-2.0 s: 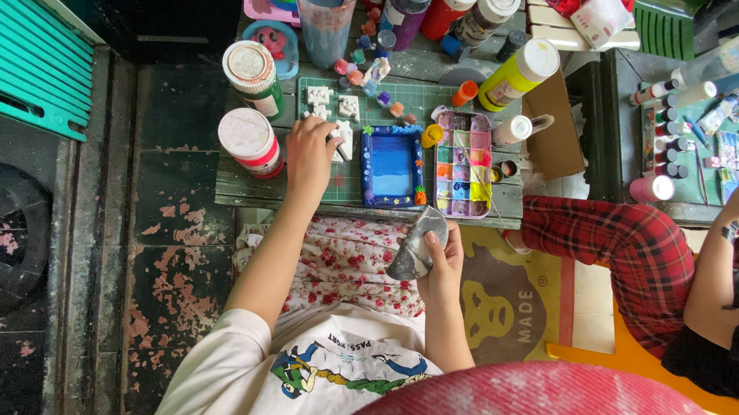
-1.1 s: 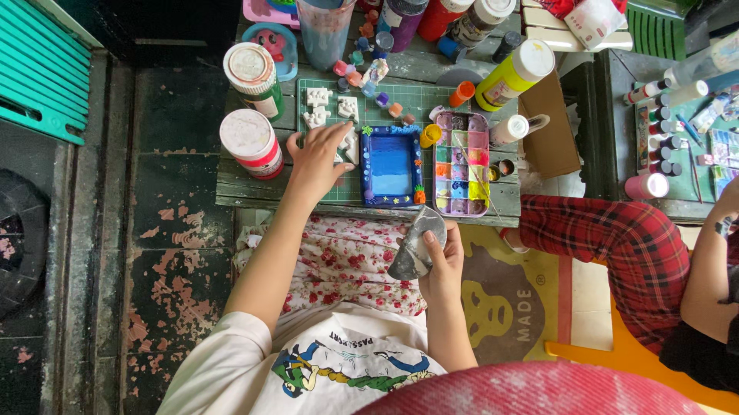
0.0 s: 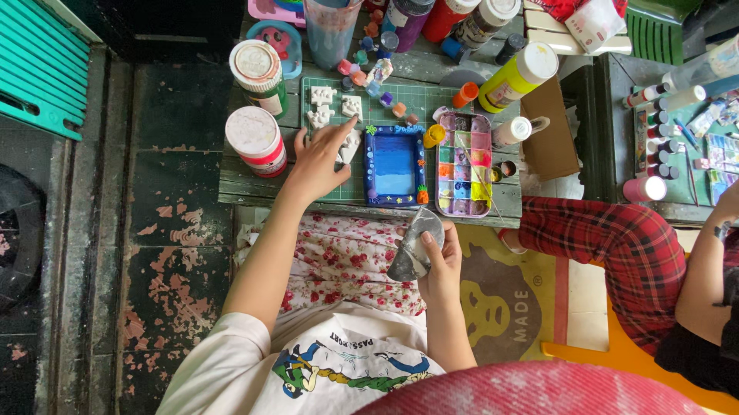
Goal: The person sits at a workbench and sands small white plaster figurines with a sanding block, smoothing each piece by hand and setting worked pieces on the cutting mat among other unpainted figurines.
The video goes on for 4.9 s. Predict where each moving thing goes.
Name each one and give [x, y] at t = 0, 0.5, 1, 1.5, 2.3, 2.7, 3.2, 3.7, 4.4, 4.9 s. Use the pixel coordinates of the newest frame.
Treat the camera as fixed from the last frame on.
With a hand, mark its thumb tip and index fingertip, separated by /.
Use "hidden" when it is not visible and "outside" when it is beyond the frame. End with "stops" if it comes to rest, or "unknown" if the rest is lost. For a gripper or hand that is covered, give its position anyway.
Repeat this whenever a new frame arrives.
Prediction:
gray sandpaper piece: [416, 246] [414, 245] [413, 246] [414, 248] [416, 247] [393, 248] [404, 243] [396, 249] [396, 247] [386, 245]
small white plaster figurine: hidden [338, 153] [331, 152] [325, 159] [356, 220] [363, 224] [363, 221] [362, 227] [368, 221] [367, 217]
left hand: [349, 169]/[354, 117] [332, 131]/[311, 92] [331, 169]/[322, 132] [328, 173]/[315, 143] [336, 218]/[374, 196] [350, 233]/[378, 200] [354, 232]/[371, 193] [358, 235]/[382, 204] [360, 231]/[381, 198] [360, 227]/[377, 196]
right hand: [425, 235]/[430, 230] [423, 234]/[427, 229] [423, 234]/[427, 229] [424, 236]/[428, 232] [412, 243]/[424, 227] [391, 245]/[392, 232] [400, 233]/[408, 214] [394, 230]/[393, 208] [393, 240]/[395, 230] [391, 244]/[385, 240]

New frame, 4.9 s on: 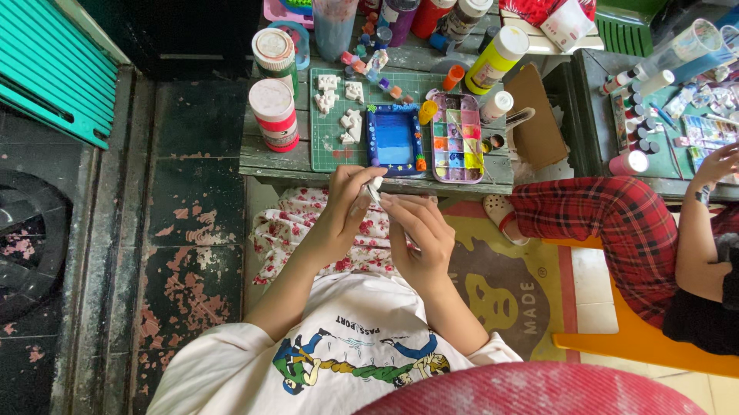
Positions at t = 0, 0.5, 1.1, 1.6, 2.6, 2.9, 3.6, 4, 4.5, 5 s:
gray sandpaper piece: [390, 211] [434, 209] [394, 208] [395, 205] [411, 202] [449, 213] [412, 216] [411, 215] [414, 208] [425, 207]
left hand: [366, 198]/[379, 171] [344, 184]/[377, 187] [362, 187]/[374, 192] [359, 183]/[372, 192] [372, 192]/[376, 191] [384, 211]/[381, 190] [386, 202]/[378, 189] stops
right hand: [395, 213]/[389, 203] [433, 203]/[443, 188] [389, 220]/[384, 214] [387, 219]/[380, 214] [402, 220]/[393, 213] [448, 209]/[454, 198] [413, 210]/[409, 198] [411, 206]/[411, 196] [414, 203]/[413, 191] [424, 200]/[432, 184]

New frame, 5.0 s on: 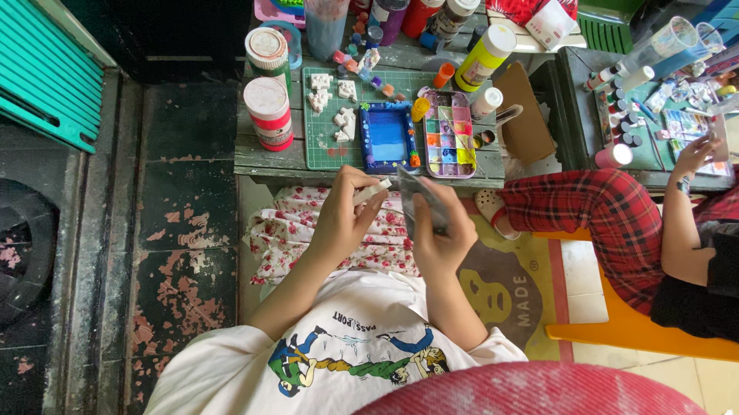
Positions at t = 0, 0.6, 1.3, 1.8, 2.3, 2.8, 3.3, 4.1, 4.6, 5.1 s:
gray sandpaper piece: [419, 203] [411, 210] [425, 207] [435, 210] [405, 215] [404, 214] [407, 206] [403, 203] [444, 205] [448, 211]
small white plaster figurine: [371, 193] [357, 196] [355, 191] [359, 192] [368, 193] [373, 197] [374, 192] [374, 188] [374, 188] [378, 194]
left hand: [383, 197]/[369, 185] [369, 186]/[365, 194] [380, 187]/[360, 186] [362, 181]/[371, 191] [362, 189]/[372, 174] [372, 197]/[369, 177] [376, 196]/[369, 173] [372, 191]/[367, 170] [373, 187]/[388, 175] [366, 187]/[396, 171]
right hand: [418, 196]/[426, 179] [409, 202]/[418, 184] [424, 200]/[434, 182] [435, 202]/[446, 185] [401, 206]/[408, 188] [401, 197]/[405, 176] [408, 201]/[411, 187] [403, 199]/[402, 184] [447, 198]/[452, 185] [453, 202]/[459, 188]

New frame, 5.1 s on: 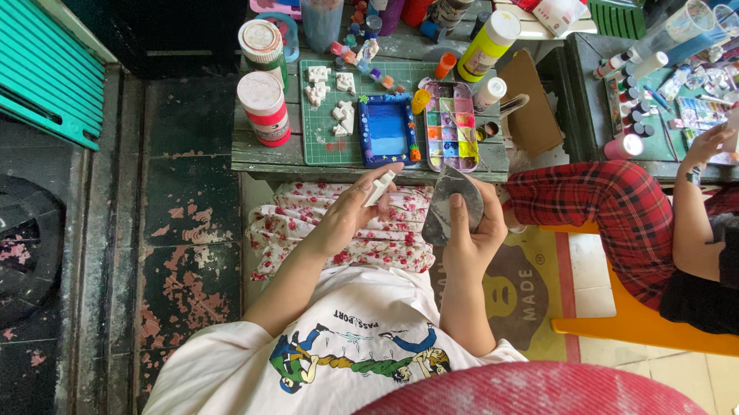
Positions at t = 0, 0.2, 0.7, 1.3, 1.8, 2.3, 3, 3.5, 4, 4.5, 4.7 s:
gray sandpaper piece: [450, 205] [435, 208] [393, 195] [376, 220] [396, 219] [437, 217] [388, 213] [389, 213] [449, 219] [422, 221] [418, 220]
small white plaster figurine: [379, 189] [375, 188] [375, 193] [370, 190] [365, 191] [365, 201] [375, 200] [375, 199] [359, 193] [364, 183] [364, 182]
left hand: [366, 182]/[397, 165] [370, 182]/[385, 174] [365, 181]/[386, 183] [361, 169]/[383, 174] [367, 178]/[380, 180] [393, 211]/[384, 197] [385, 217]/[379, 188] [385, 214]/[379, 188] [353, 174]/[369, 195] [347, 167]/[375, 172] [344, 171]/[373, 169]
right hand: [455, 196]/[462, 183] [429, 206]/[437, 193] [400, 218]/[389, 202] [389, 231]/[377, 223] [406, 229]/[402, 226] [428, 216]/[431, 206] [404, 230]/[391, 217] [405, 226]/[395, 216] [442, 217]/[446, 210] [418, 219]/[418, 210] [413, 218]/[414, 208]

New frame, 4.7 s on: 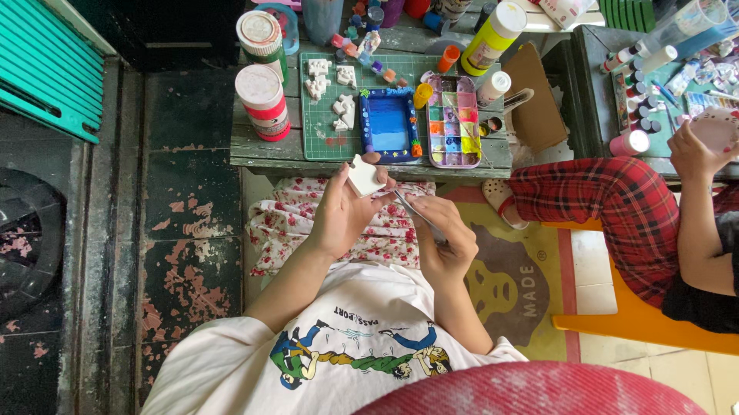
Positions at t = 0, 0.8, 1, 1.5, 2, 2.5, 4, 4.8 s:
gray sandpaper piece: [419, 217] [380, 207] [393, 201] [385, 208] [430, 206] [442, 206] [374, 209] [368, 201]
left hand: [344, 166]/[374, 164] [347, 173]/[368, 167] [348, 171]/[368, 166] [338, 169]/[361, 161] [352, 164]/[354, 136] [372, 172]/[367, 159] [355, 168]/[355, 165] [352, 164]/[352, 159]
right hand: [415, 215]/[415, 205] [393, 217]/[385, 205] [397, 208]/[393, 197] [393, 212]/[387, 201] [429, 203]/[433, 189] [443, 201]/[450, 186] [384, 227]/[372, 212] [387, 222]/[369, 203]

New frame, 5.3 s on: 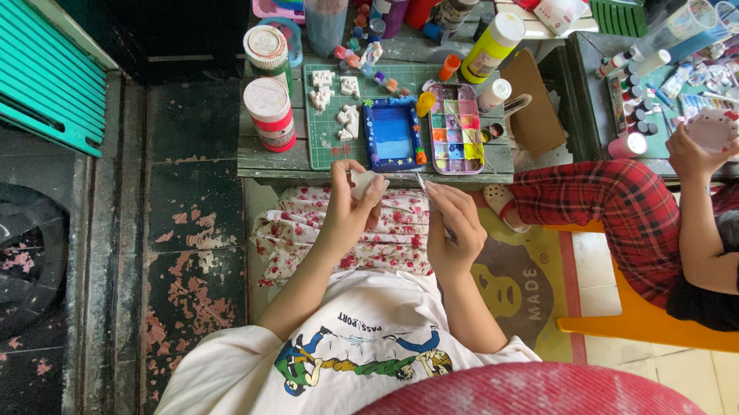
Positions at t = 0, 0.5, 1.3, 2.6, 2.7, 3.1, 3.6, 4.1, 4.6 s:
gray sandpaper piece: [432, 202] [443, 208] hidden hidden hidden [378, 189] [433, 198] [437, 200] [441, 201]
small white plaster figurine: [367, 184] [376, 187] [386, 182] [382, 178] [383, 177] [380, 175] [368, 187] [375, 189] [377, 188]
left hand: [379, 182]/[364, 175] [374, 182]/[380, 169] [366, 181]/[388, 155] [365, 183]/[381, 152] [364, 183]/[382, 152] [369, 186]/[378, 152] [344, 170]/[377, 176] [371, 171]/[381, 172] [362, 170]/[403, 175]
right hand: [435, 202]/[432, 189] [438, 206]/[441, 191] [399, 205]/[391, 189] [391, 204]/[382, 189] [391, 203]/[383, 189] [387, 204]/[378, 189] [431, 193]/[431, 180] [434, 199]/[436, 184] [438, 200]/[441, 185]

